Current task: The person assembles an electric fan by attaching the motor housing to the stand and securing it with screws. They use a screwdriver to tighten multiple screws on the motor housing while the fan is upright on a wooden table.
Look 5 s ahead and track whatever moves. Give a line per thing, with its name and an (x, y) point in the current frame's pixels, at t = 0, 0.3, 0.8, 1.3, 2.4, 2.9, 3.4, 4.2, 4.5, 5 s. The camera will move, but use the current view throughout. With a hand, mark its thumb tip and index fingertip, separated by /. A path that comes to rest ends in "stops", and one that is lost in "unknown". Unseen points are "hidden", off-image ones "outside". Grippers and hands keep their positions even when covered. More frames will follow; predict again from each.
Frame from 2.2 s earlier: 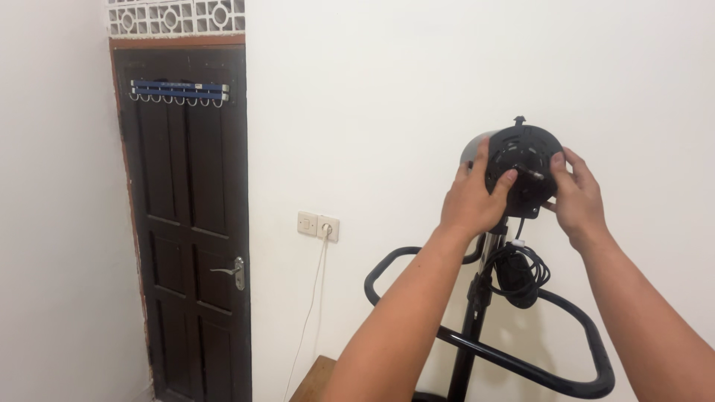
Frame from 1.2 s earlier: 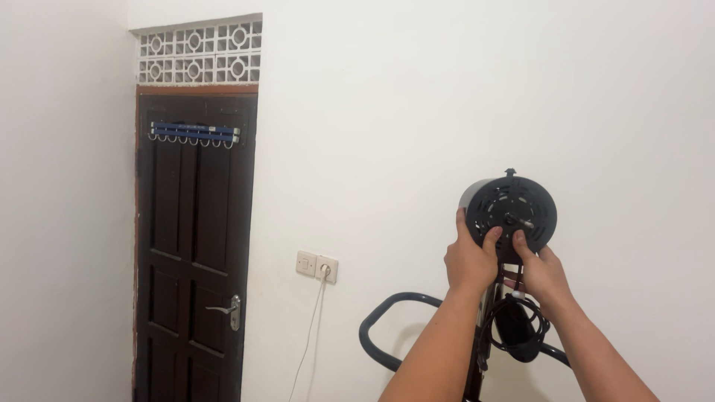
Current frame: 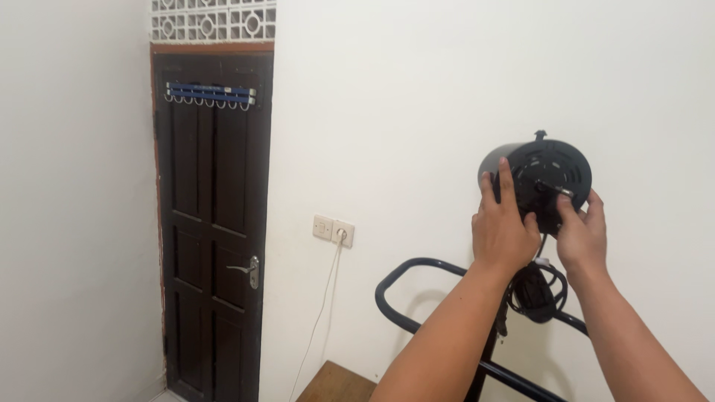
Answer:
left hand: (531, 219)/(497, 160) (536, 230)/(493, 178) (532, 271)/(507, 237) (513, 385)/(501, 371) outside outside outside outside outside outside
right hand: (567, 196)/(578, 187) (547, 218)/(579, 210) (539, 262)/(575, 247) (524, 360)/(526, 353) outside outside outside outside outside outside

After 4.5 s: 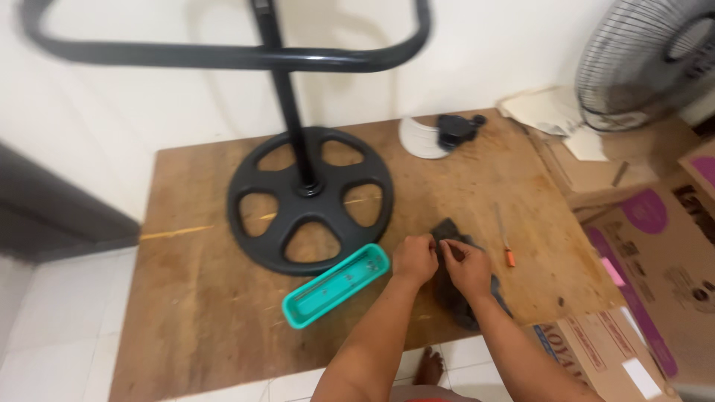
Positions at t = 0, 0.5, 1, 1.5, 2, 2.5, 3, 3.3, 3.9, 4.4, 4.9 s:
orange-handled screwdriver: (506, 243) (506, 243) (502, 238) (521, 234) (516, 185) (436, 134) (314, 7) outside outside outside outside
left hand: (432, 249)/(432, 248) (520, 258)/(523, 254) (511, 256)/(508, 255) (523, 247)/(516, 228) (516, 203)/(513, 188) (454, 149)/(438, 124) (323, 38)/(316, 9) outside outside outside outside
right hand: (443, 246)/(447, 242) (542, 255)/(546, 253) (563, 255)/(563, 251) (565, 240)/(566, 235) (540, 177)/(540, 174) (477, 86)/(473, 79) outside outside outside outside outside

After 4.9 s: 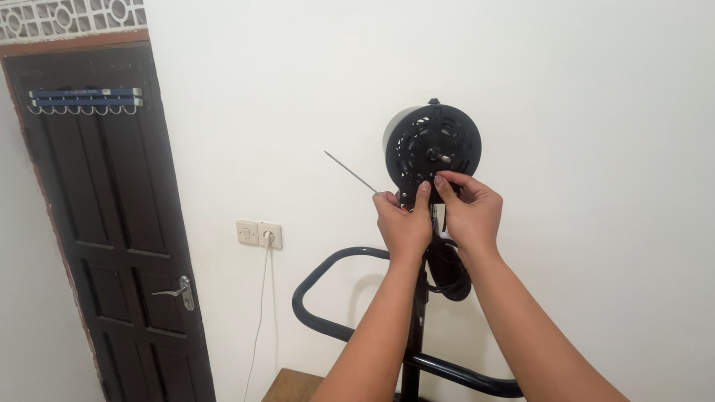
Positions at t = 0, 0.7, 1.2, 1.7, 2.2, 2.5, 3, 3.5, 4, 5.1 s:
orange-handled screwdriver: (368, 185) (372, 184) (373, 186) (372, 188) (371, 189) (371, 187) (375, 191) (383, 222) (396, 248) (419, 223)
left hand: (426, 184)/(400, 201) (428, 182)/(403, 203) (428, 183)/(404, 204) (426, 181)/(404, 203) (425, 182)/(404, 204) (425, 181)/(404, 203) (427, 182)/(405, 204) (399, 243)/(387, 241) (402, 265)/(390, 263) (424, 232)/(412, 234)
right hand: (438, 180)/(438, 176) (436, 177)/(435, 173) (435, 177)/(435, 174) (432, 176)/(433, 171) (429, 175)/(432, 172) (429, 175)/(464, 167) (432, 175)/(452, 158) (429, 176)/(444, 161) stops

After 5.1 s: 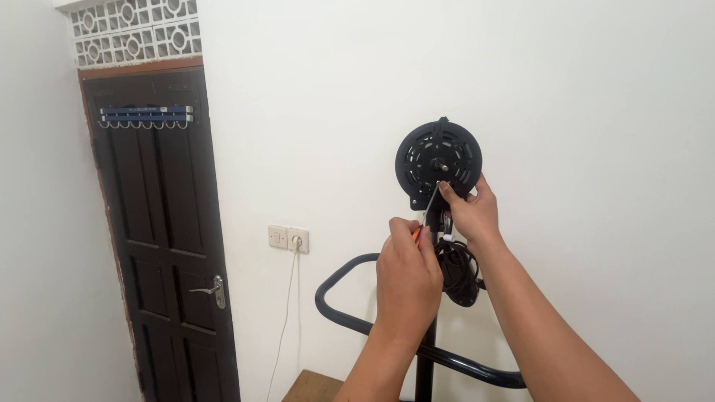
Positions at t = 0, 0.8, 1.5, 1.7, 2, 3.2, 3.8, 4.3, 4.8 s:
orange-handled screwdriver: (423, 221) hidden hidden (432, 190) hidden hidden hidden hidden hidden
left hand: (428, 229)/(418, 231) (453, 214)/(447, 203) (447, 216)/(446, 204) (432, 211)/(420, 218) (431, 215)/(438, 204) (434, 209)/(420, 220) (441, 206)/(423, 200) (428, 212)/(441, 195) (423, 203)/(429, 193)
right hand: (442, 185)/(456, 171) (450, 177)/(452, 167) (440, 189)/(462, 169) (442, 186)/(464, 169) (439, 186)/(464, 168) (435, 192)/(466, 168) (435, 188)/(467, 169) (433, 196)/(469, 169) (436, 191)/(446, 185)

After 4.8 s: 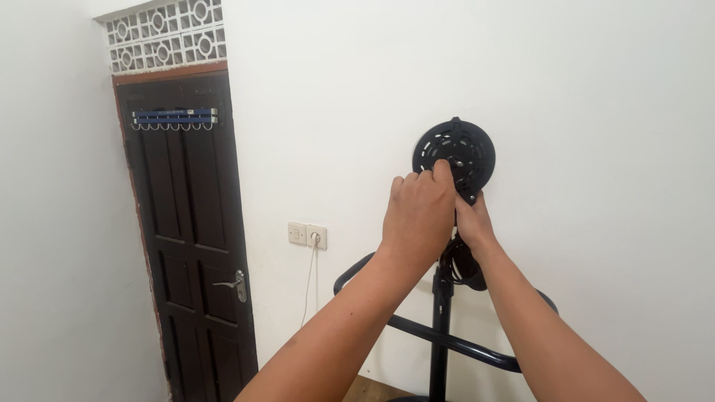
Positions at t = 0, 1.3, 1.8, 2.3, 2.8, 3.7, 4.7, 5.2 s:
orange-handled screwdriver: hidden hidden hidden hidden hidden (433, 186) (386, 187) (396, 175)
left hand: (435, 198)/(441, 188) (452, 208)/(454, 195) (447, 206)/(454, 196) (439, 198)/(436, 191) (446, 185)/(423, 182) (416, 196)/(417, 196) (418, 185)/(407, 208) (432, 177)/(416, 195)
right hand: (449, 188)/(460, 182) (443, 182)/(448, 183) (449, 180)/(452, 179) (449, 179)/(452, 182) (451, 177)/(454, 181) (452, 177)/(461, 180) (481, 143)/(484, 153) (483, 150)/(474, 164)

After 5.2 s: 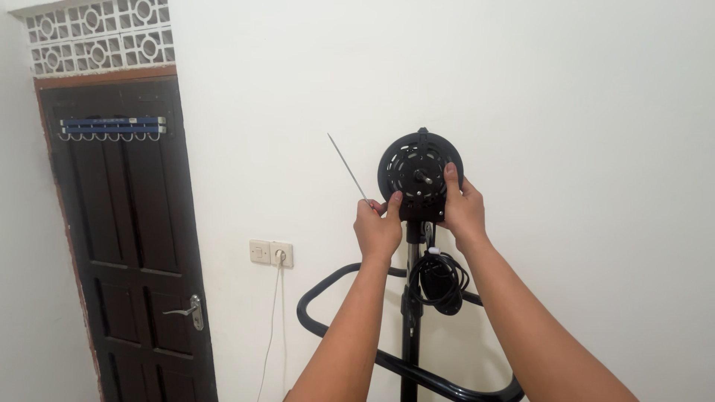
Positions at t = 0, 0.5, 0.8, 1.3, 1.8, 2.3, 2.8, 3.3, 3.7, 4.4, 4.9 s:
black fan motor housing: (421, 175) (415, 173) (417, 174) (418, 176) (421, 175) (419, 175) (401, 187) (401, 187) hidden hidden hidden
orange-handled screwdriver: (361, 191) (359, 193) (360, 194) (359, 195) (360, 193) (355, 208) (352, 260) (344, 356) outside outside outside
left hand: (399, 193)/(382, 212) (396, 193)/(382, 216) (398, 194)/(381, 218) (399, 195)/(382, 217) (400, 193)/(382, 215) (387, 205)/(378, 230) (361, 267)/(374, 288) (352, 359)/(363, 364) outside outside outside
right hand: (450, 164)/(440, 177) (444, 160)/(437, 175) (445, 161)/(438, 176) (446, 163)/(439, 177) (448, 162)/(441, 177) (450, 170)/(458, 178) (427, 228)/(445, 221) (380, 320)/(383, 319) outside outside outside

